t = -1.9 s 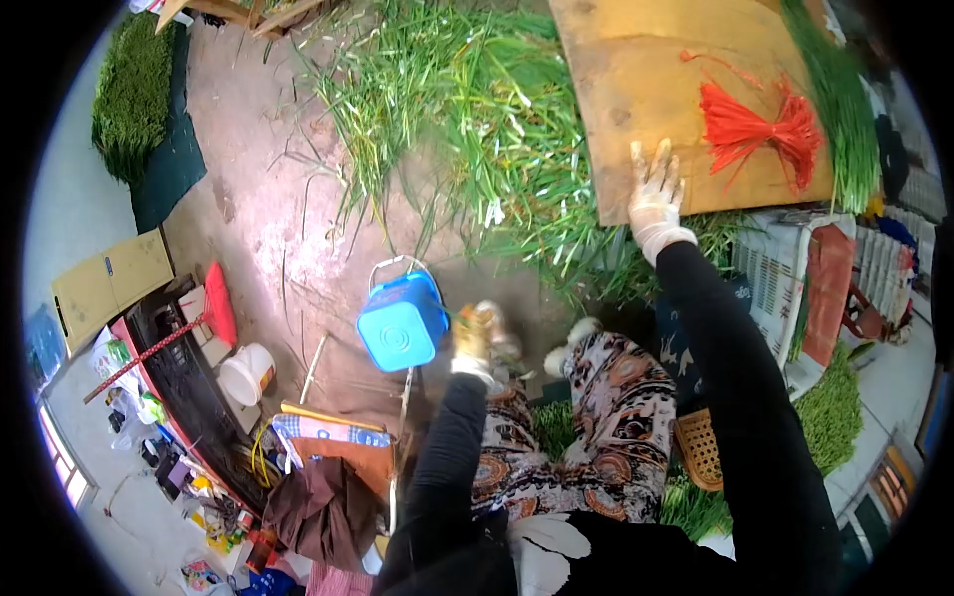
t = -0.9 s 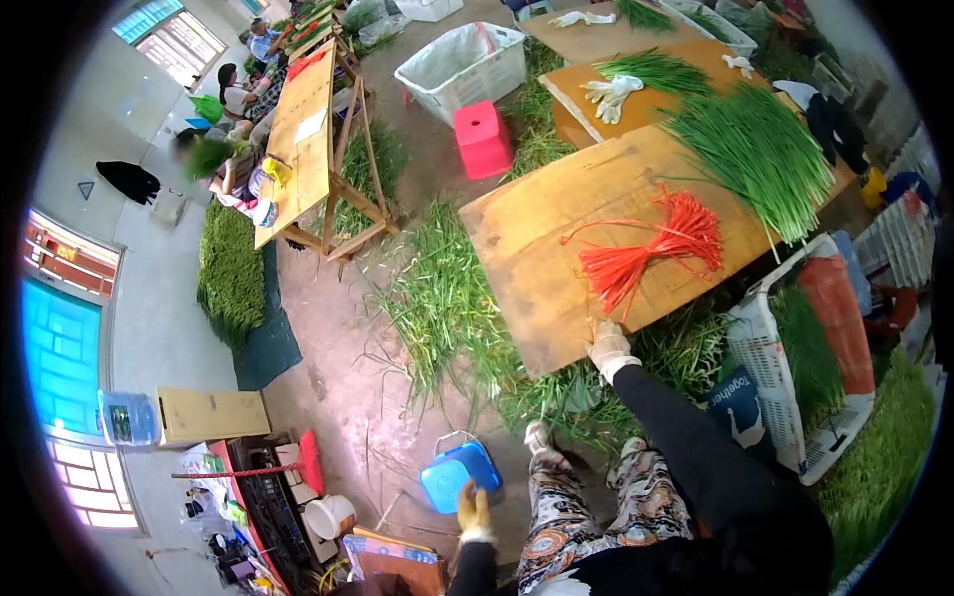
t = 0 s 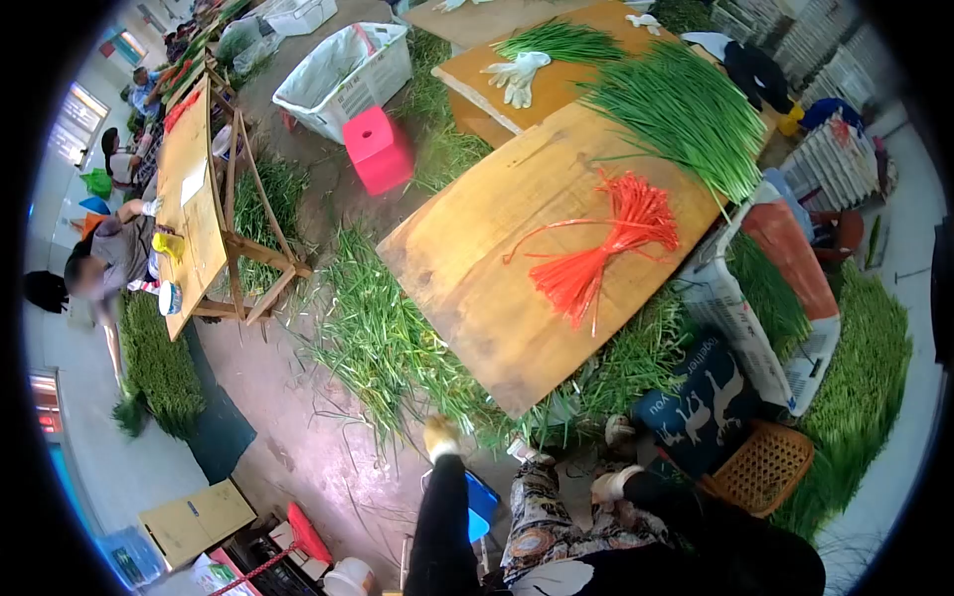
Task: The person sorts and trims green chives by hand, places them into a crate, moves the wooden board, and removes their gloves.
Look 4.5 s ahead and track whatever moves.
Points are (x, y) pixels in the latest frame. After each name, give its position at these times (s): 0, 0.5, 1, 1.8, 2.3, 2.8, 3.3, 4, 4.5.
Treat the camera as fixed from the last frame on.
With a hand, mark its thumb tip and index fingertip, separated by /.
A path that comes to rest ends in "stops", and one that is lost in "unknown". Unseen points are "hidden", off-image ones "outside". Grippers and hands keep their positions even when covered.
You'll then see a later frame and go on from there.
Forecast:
stained white rubber glove: hidden hidden hidden hidden (704, 560) (692, 529) outside (652, 582) outside
left hand: (436, 400)/(440, 405) (590, 460)/(555, 442) (754, 297)/(680, 219) unknown
right hand: (589, 504)/(595, 499) (671, 410)/(676, 362) (801, 474)/(772, 431) unknown

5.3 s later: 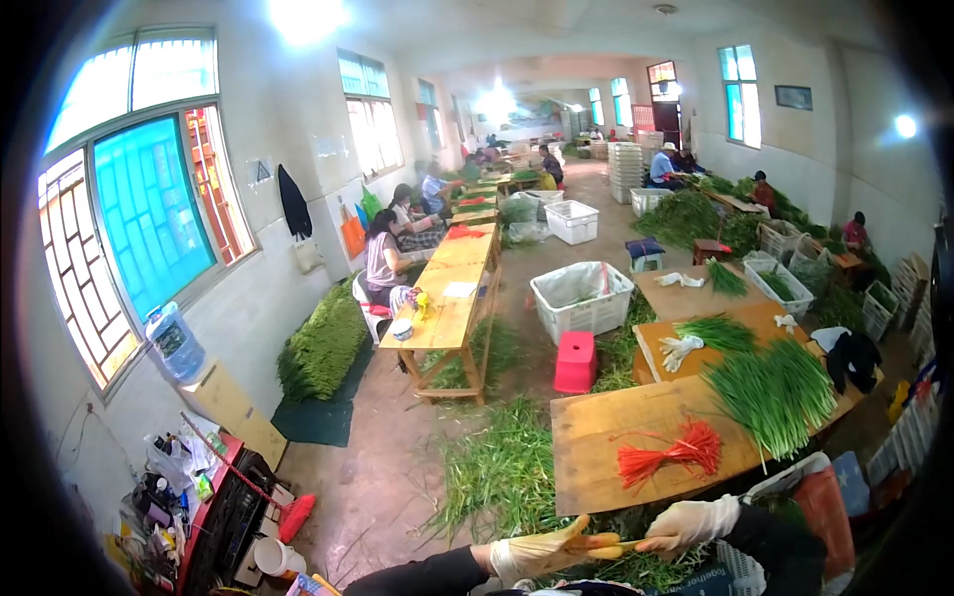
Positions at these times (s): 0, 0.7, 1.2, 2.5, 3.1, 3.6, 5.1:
stained white rubber glove: (552, 551) (571, 551) (587, 528) (599, 509) (625, 519) (641, 493) (621, 466)
left hand: (582, 522)/(618, 540) (588, 529)/(620, 535) (611, 503)/(644, 496) (600, 491)/(627, 486) (635, 495)/(645, 491) (608, 526)/(589, 483) (659, 481)/(655, 486)
right hand: (637, 561)/(643, 557) (626, 549)/(634, 540) (633, 499)/(610, 496) (678, 478)/(641, 476) (650, 473)/(639, 480) (651, 476)/(648, 481) (657, 459)/(658, 444)

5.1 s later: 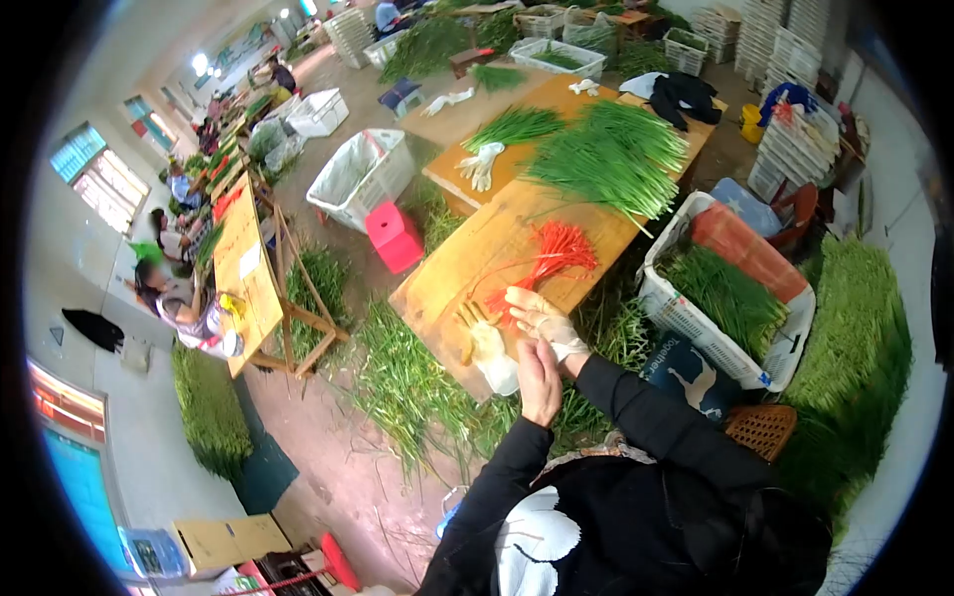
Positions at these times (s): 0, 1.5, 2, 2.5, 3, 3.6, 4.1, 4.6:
stained white rubber glove: (543, 320) (603, 365) (595, 368) (583, 389) (584, 396) (584, 384) (587, 390) (591, 364)
left hand: (547, 344)/(547, 349) (555, 348)/(555, 349) (558, 364)/(574, 365) (517, 335)/(524, 335) (525, 345)/(525, 350) (529, 350)/(539, 365) (547, 349)/(556, 350) (533, 332)/(540, 347)
right hand: (528, 314)/(519, 293) (581, 337)/(560, 337) (596, 335)/(575, 325) (553, 377)/(533, 364) (548, 408)/(539, 378) (559, 385)/(548, 358) (553, 405)/(548, 379) (564, 368)/(558, 339)

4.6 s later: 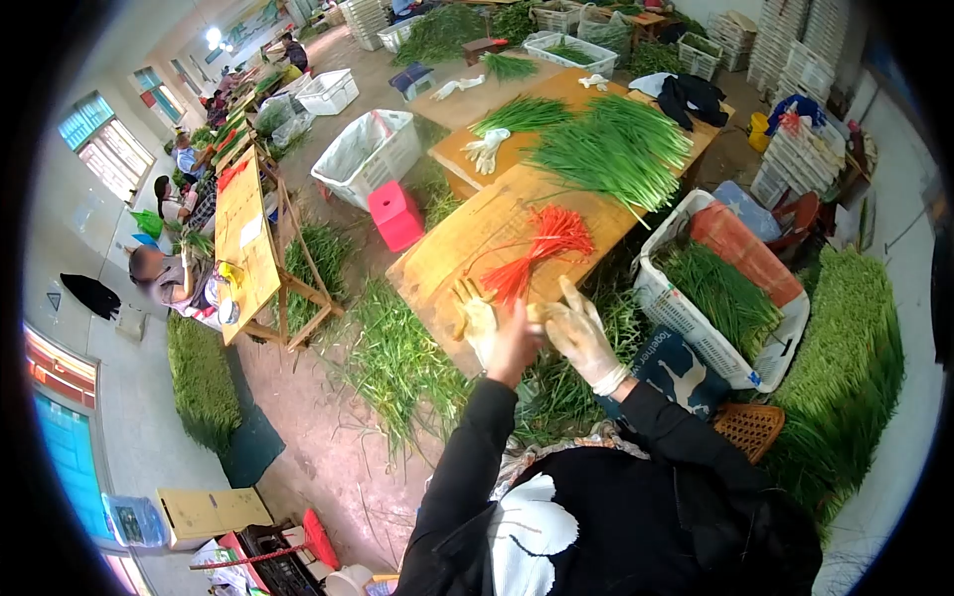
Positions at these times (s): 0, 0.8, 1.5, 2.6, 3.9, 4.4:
stained white rubber glove: (578, 337) (560, 330) (557, 341) (618, 342) (365, 321) (452, 376)
left hand: (523, 303)/(529, 318) (582, 351)/(562, 336) (596, 369)/(589, 359) (627, 342)/(625, 332) (309, 323)/(323, 304) (396, 348)/(400, 343)
right hand: (551, 338)/(546, 309) (548, 307)/(537, 313) (585, 319)/(575, 318) (636, 329)/(632, 319) (493, 438)/(504, 384) (479, 413)/(481, 422)

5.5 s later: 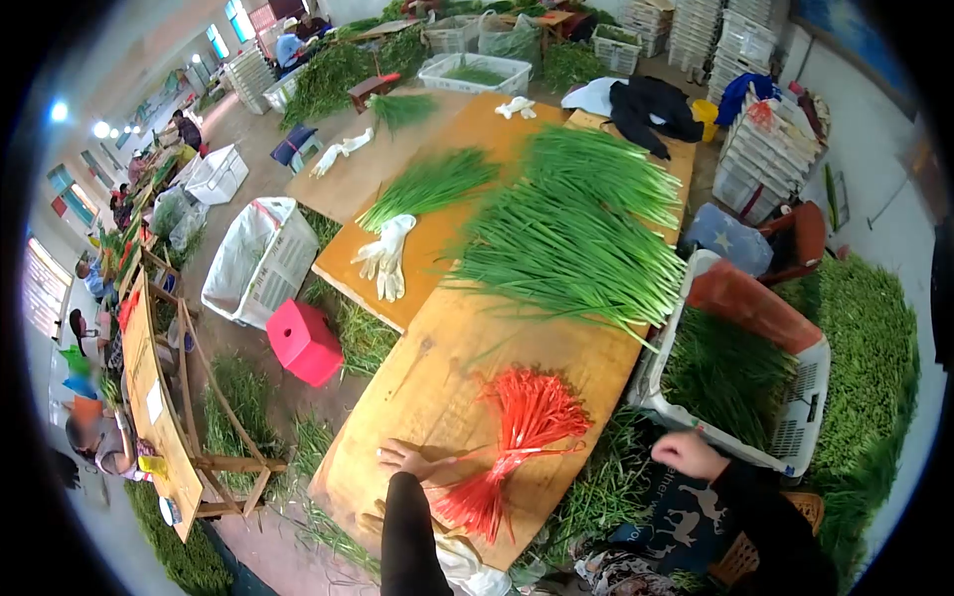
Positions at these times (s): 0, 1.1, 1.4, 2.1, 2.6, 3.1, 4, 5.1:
right hand: (660, 468)/(660, 467) (470, 232)/(473, 234) (445, 193)/(449, 194) (613, 394)/(610, 389) (504, 238)/(506, 240) (508, 175)/(506, 180) outside/(636, 593) outside

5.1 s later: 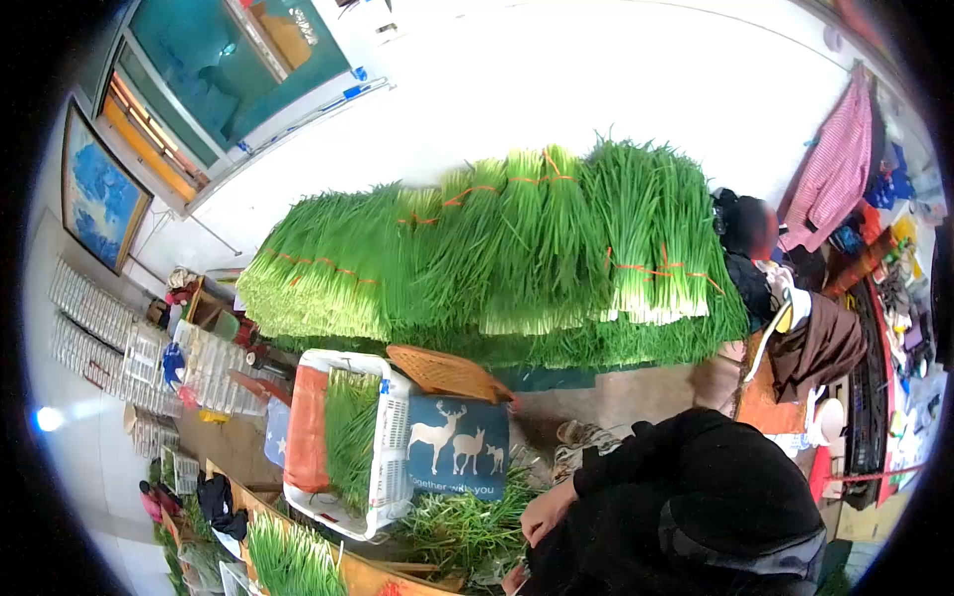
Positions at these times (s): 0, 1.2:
left hand: (531, 553)/(522, 541) (528, 559)/(505, 559)
right hand: (536, 545)/(534, 540) (504, 546)/(496, 547)

